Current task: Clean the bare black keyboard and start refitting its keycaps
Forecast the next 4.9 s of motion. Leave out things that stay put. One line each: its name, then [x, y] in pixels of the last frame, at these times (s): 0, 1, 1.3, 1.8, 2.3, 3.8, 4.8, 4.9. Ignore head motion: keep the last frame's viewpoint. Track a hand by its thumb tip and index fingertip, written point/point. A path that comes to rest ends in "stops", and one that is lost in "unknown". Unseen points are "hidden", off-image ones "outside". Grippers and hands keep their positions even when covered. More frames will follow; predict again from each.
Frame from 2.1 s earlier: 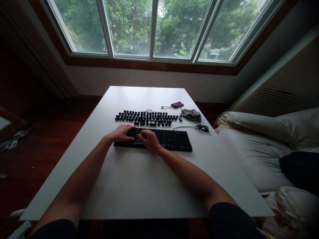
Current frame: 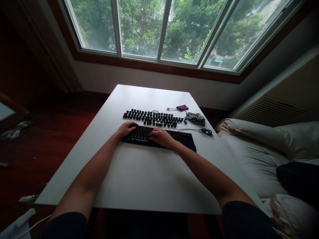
black keycap: [145, 123] [145, 123] [145, 123] [145, 123] [146, 123] [151, 138] stops
right hand: [150, 139]/[149, 137] [149, 140]/[149, 139] [149, 140]/[149, 139] [150, 139]/[150, 139] [146, 124]/[146, 121] [153, 140]/[153, 139] stops

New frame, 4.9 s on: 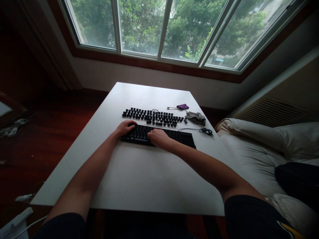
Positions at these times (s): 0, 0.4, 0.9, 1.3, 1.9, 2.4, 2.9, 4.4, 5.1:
black keycap: [148, 122] [148, 122] [148, 122] [148, 122] [148, 122] [148, 121] [154, 135] stops
right hand: [153, 138]/[151, 140] [154, 139]/[151, 140] [154, 139]/[151, 140] [154, 139]/[152, 140] [150, 124]/[149, 123] [149, 122]/[149, 121] [155, 136]/[155, 135] [155, 140]/[156, 140] [155, 139]/[156, 139]

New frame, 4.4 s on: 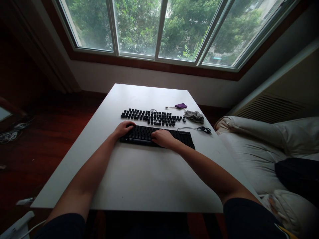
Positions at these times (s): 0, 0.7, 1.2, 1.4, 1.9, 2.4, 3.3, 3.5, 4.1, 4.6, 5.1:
right hand: [153, 140]/[154, 140] [153, 139]/[154, 139] [154, 137]/[154, 137] [154, 135]/[155, 135] [155, 134]/[154, 133] [155, 135]/[155, 135] [155, 135]/[155, 135] [154, 135]/[155, 135] [155, 135]/[154, 135] [154, 124]/[154, 124] [150, 123]/[148, 122]

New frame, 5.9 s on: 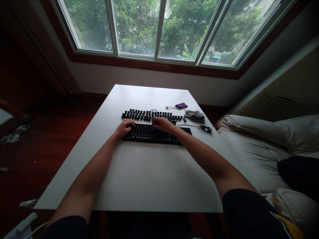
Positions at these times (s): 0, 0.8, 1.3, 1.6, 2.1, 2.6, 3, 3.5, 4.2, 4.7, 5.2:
black keycap: [153, 125] [157, 133] [157, 135] [157, 136] [157, 136] [157, 135] [157, 135] hidden hidden hidden hidden
right hand: [154, 126]/[154, 125] [159, 133]/[157, 133] [159, 136]/[157, 135] [159, 137]/[158, 136] [159, 138]/[158, 137] [159, 137]/[158, 137] [159, 137]/[158, 136] [158, 132]/[157, 133] [154, 124]/[151, 124] [153, 123]/[151, 122] [153, 123]/[151, 121]

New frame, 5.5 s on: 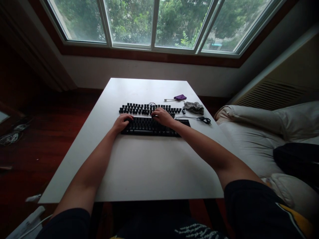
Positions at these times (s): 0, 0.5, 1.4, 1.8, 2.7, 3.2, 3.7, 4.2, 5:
black keycap: [153, 117] [159, 128] [160, 129] [160, 129] hidden hidden hidden hidden hidden
black keycap: hidden hidden hidden hidden [156, 115] [156, 115] [155, 116] [155, 116] [163, 125]
left hand: [128, 122]/[133, 121] [128, 122]/[133, 121] [128, 122]/[133, 121] [127, 122]/[133, 121] [151, 136]/[156, 131] stops
right hand: [154, 118]/[152, 117] [161, 129]/[159, 127] [160, 130]/[160, 129] [160, 130]/[161, 130] [159, 116]/[158, 116] [158, 115]/[156, 115] [157, 116]/[155, 116] [158, 116]/[155, 115] [165, 125]/[162, 124]

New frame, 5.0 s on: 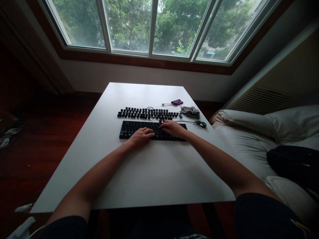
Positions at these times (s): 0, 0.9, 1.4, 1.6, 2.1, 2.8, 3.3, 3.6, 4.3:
right hand: [163, 129]/[160, 128] [164, 134]/[163, 134] [162, 133]/[163, 133] [162, 133]/[164, 133] [165, 132]/[164, 133] [165, 138]/[162, 135] [167, 121]/[164, 121] [163, 121]/[160, 121] [161, 120]/[159, 119]

